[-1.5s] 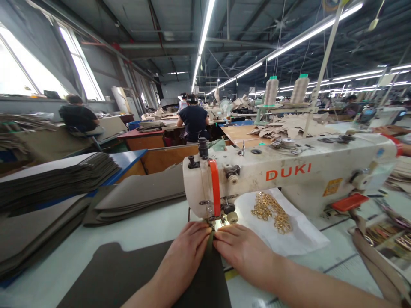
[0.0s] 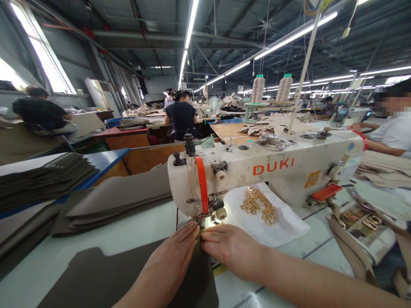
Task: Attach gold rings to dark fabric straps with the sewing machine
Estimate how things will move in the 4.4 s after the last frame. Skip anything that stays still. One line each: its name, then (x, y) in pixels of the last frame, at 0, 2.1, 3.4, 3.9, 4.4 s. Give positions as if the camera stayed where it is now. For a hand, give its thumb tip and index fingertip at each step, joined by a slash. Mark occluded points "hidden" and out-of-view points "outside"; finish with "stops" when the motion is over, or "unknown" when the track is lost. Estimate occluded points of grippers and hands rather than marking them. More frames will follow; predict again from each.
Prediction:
dark fabric panel: (128, 275) (115, 196) stops
dark fabric panel: (19, 229) (19, 229) outside outside outside
left hand: (192, 246)/(202, 234) (34, 295)/(52, 276) outside unknown
right hand: (207, 254)/(206, 253) (198, 282)/(189, 286) (199, 280)/(191, 287) unknown

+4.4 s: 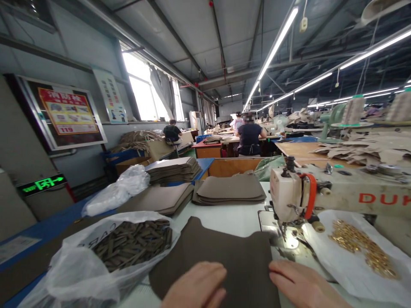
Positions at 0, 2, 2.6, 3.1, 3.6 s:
dark fabric panel: (215, 261) (246, 232) stops
gold ring: hidden hidden (336, 219) (325, 239) (284, 242)
right hand: (286, 282)/(270, 281) (343, 221)/(337, 221) (333, 221)/(336, 227) (330, 245)/(326, 241) (289, 250)/(283, 244)

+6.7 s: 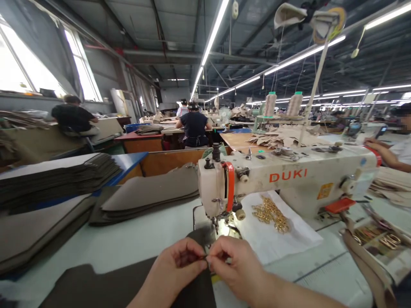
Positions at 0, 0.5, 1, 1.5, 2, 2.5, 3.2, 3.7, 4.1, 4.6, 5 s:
dark fabric panel: (125, 287) (125, 287) (125, 287) outside outside outside (145, 295) (152, 289) (155, 285) (160, 281) (157, 285)
left hand: (207, 263)/(201, 259) (200, 261)/(199, 261) (194, 253)/(197, 247) (196, 271)/(203, 256) (205, 256)/(210, 263) (204, 255)/(208, 267) (203, 255)/(210, 265) (204, 254)/(211, 263) (203, 254)/(212, 262) stops
right hand: (210, 259)/(211, 266) (212, 259)/(209, 263) (218, 262)/(217, 264) (214, 260)/(212, 262) (211, 256)/(214, 260) (225, 275)/(224, 281) (216, 285)/(214, 275) (215, 285)/(211, 274) (213, 288)/(212, 283) (213, 290)/(213, 284) (214, 285)/(214, 277)

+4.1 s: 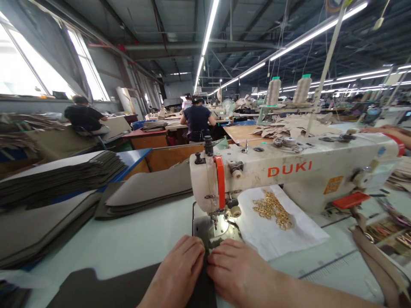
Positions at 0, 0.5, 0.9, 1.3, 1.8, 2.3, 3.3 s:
dark fabric panel: (136, 287) (139, 285) (136, 289) (146, 277) (160, 249) (160, 253) (158, 256)
short dark fabric strap: (207, 252) (206, 251) (206, 248) (211, 242) (215, 224) (217, 224) (215, 227)
left hand: (198, 250)/(207, 258) (199, 249)/(209, 257) (199, 250)/(208, 256) (205, 244)/(213, 249) (213, 223)/(218, 228) (212, 221)/(217, 227) (205, 241)/(214, 231)
right hand: (208, 283)/(208, 278) (208, 285)/(208, 279) (209, 280)/(209, 272) (215, 266)/(216, 264) (221, 244)/(221, 243) (221, 242)/(221, 243) (221, 252)/(222, 251)

